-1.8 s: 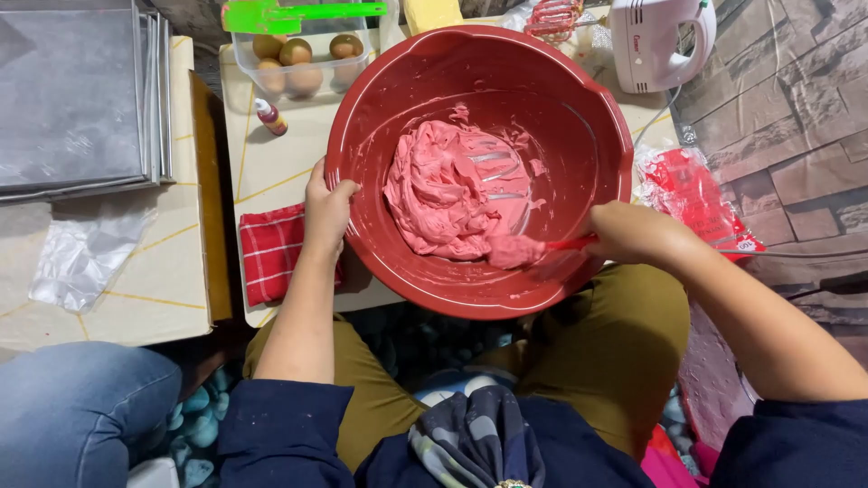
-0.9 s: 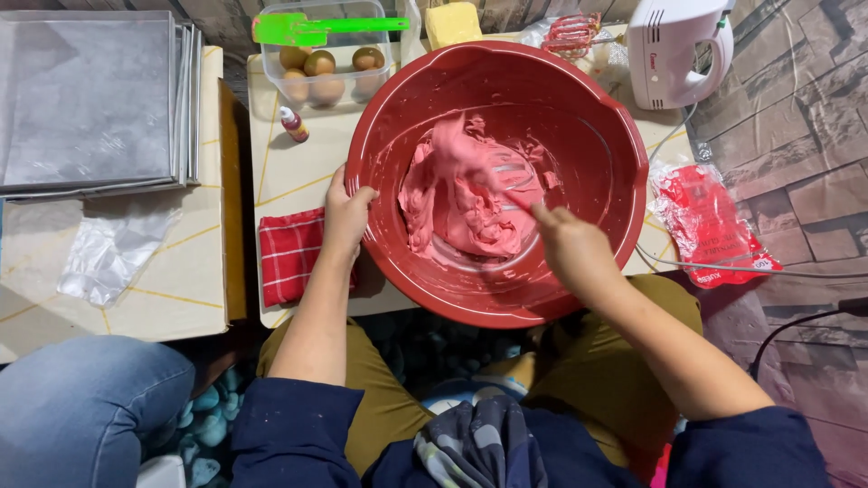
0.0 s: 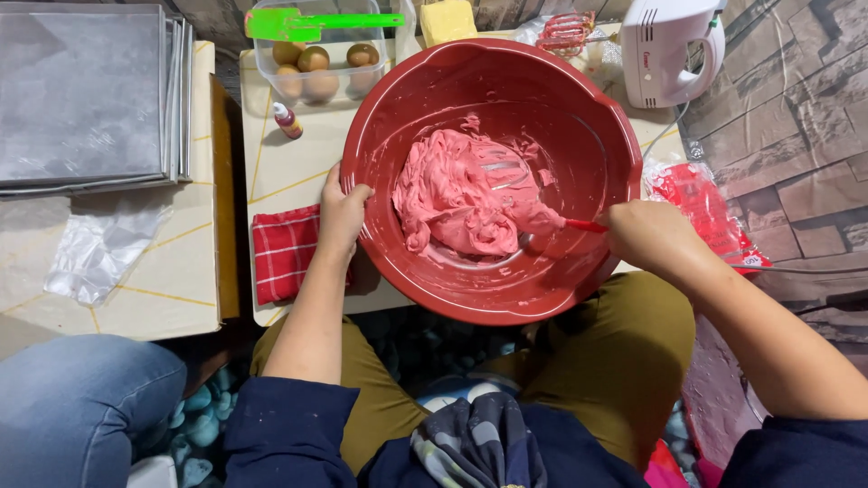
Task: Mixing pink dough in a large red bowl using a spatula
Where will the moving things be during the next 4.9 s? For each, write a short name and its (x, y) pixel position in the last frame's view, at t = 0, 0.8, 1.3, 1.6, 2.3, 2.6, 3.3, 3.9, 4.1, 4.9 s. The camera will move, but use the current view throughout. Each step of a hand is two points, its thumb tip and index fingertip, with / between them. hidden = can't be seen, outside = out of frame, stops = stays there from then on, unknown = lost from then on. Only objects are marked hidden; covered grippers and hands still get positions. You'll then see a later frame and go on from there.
large red mixing bowl: (491, 182) (493, 181) (469, 173) (470, 172) (472, 174) (484, 173) (494, 182) (494, 186) (492, 186) (487, 185)
red spatula: (567, 222) (514, 203) (500, 214) (504, 220) (534, 248) (491, 248) (525, 148) (520, 192) (510, 200) (549, 261)
left hand: (374, 192)/(359, 157) (377, 192)/(362, 155) (424, 269)/(368, 258) (384, 258)/(344, 258) (357, 171)/(339, 136) (370, 197)/(350, 168) (377, 227)/(341, 214) (378, 163)/(366, 138) (378, 164)/(365, 139) (368, 191)/(356, 153)
right hand: (614, 237)/(619, 241) (533, 226)/(530, 205) (558, 226)/(533, 218) (565, 236)/(538, 225) (565, 251)/(560, 252) (507, 255)/(501, 250) (561, 183)/(560, 164) (563, 227)/(542, 204) (582, 221)/(556, 203) (586, 248)/(596, 253)

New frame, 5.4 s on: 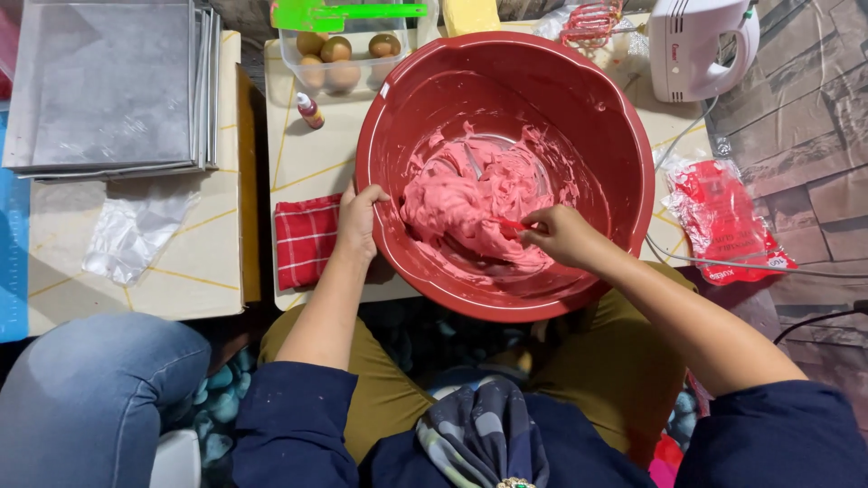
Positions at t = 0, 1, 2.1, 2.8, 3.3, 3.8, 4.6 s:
large red mixing bowl: (505, 176) (506, 171) (491, 161) stops
red spatula: (510, 226) (511, 218) (527, 138) (514, 138) (551, 172) (568, 224) (489, 195)
left hand: (388, 199)/(377, 168) (393, 200)/(381, 168) (376, 188)/(364, 155) (363, 156)/(357, 141) (379, 155)/(369, 135) (379, 159)/(366, 136) (374, 176)/(361, 153)
right hand: (519, 244)/(519, 232) (539, 232)/(536, 233) (557, 171)/(553, 163) (531, 166)/(529, 163) (604, 194)/(602, 195) (594, 222)/(601, 216) (509, 210)/(506, 217)

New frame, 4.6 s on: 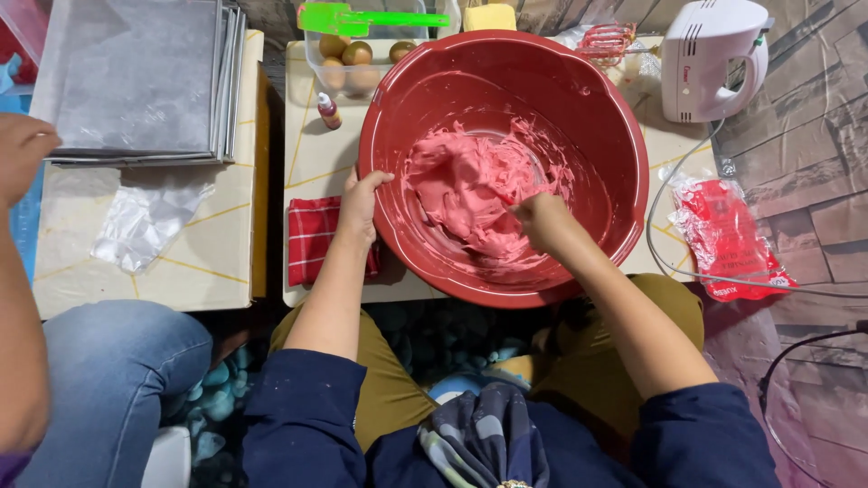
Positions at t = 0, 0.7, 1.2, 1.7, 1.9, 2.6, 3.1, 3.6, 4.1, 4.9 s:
red spatula: (502, 202) (528, 210) (537, 215) (557, 150) (509, 129) (526, 188) (579, 141) (578, 225) (505, 247) (554, 179)
left hand: (391, 177)/(379, 154) (409, 189)/(391, 166) (416, 208)/(387, 189) (403, 172)/(389, 161) (403, 171)/(389, 160) (400, 168)/(384, 157) stops
right hand: (521, 218)/(517, 225) (552, 235)/(542, 226) (579, 230)/(569, 224) (583, 181)/(580, 179) (535, 137)/(539, 138) (559, 185)/(548, 181) (605, 143)/(604, 147) (609, 227)/(613, 222) (532, 264)/(527, 259) (578, 206)/(576, 183)

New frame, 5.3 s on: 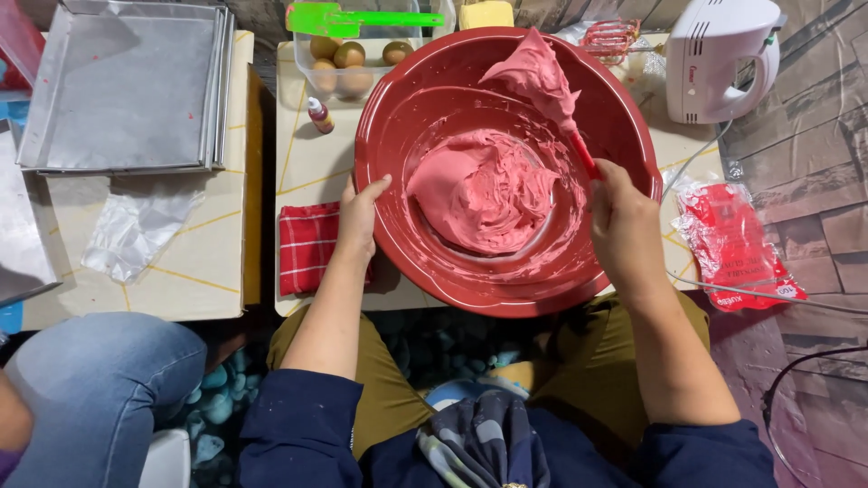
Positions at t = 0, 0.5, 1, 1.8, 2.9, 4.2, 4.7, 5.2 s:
red spatula: (570, 130) (542, 182) (571, 126) (551, 229) (493, 169) (561, 193) (521, 129) (483, 180)
right hand: (597, 183)/(591, 160) (574, 226)/(558, 196) (611, 131)/(609, 137) (576, 210)/(576, 215) (514, 194)/(506, 196) (595, 224)/(597, 207) (538, 133)/(532, 124) (506, 196)/(503, 196)

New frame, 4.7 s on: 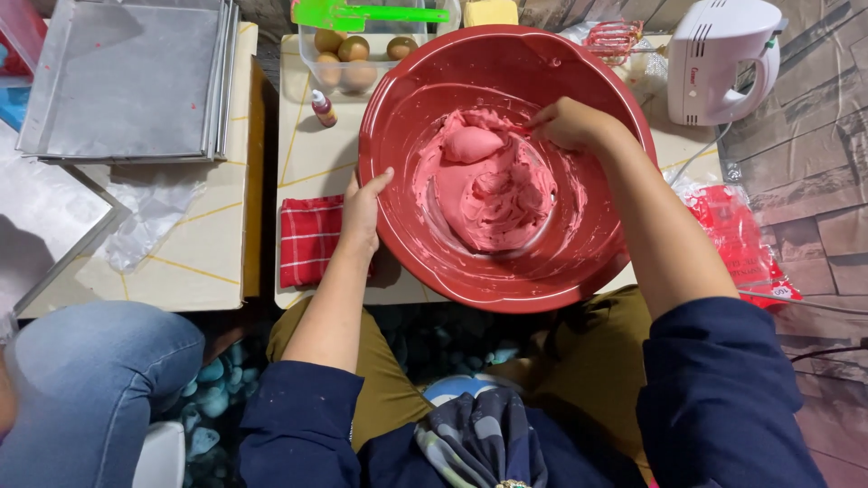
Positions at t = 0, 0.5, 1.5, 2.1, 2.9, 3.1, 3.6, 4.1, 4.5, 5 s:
red spatula: (522, 129) (483, 179) (512, 153) (566, 203) (555, 250) (515, 234) (534, 139) (519, 210) (559, 162) (495, 167)
right hand: (539, 133)/(532, 124) (506, 194)/(502, 195) (531, 165)/(523, 157) (626, 216)/(588, 200) (580, 264)/(574, 256) (527, 244)/(525, 233) (561, 182)/(560, 157) (546, 241)/(528, 223) (588, 187)/(585, 180) (520, 178)/(514, 170)

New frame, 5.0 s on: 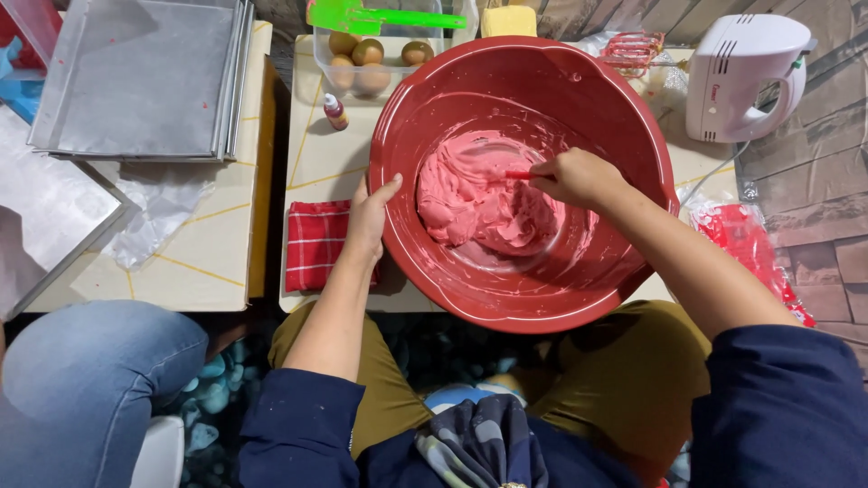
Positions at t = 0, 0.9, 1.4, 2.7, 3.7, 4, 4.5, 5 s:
red spatula: (511, 175) (547, 209) (542, 175) (578, 164) (460, 136) (533, 191) (562, 245) (508, 236)
left hand: (400, 176)/(389, 163) (403, 173)/(393, 164) (403, 175)/(393, 166) (402, 197)/(397, 172) stops
right hand: (536, 188)/(530, 179) (582, 220)/(569, 208) (559, 205)/(549, 192) (615, 176)/(606, 166) (455, 183)/(461, 177) (549, 189)/(546, 181) (631, 263)/(620, 253) (524, 246)/(522, 239)

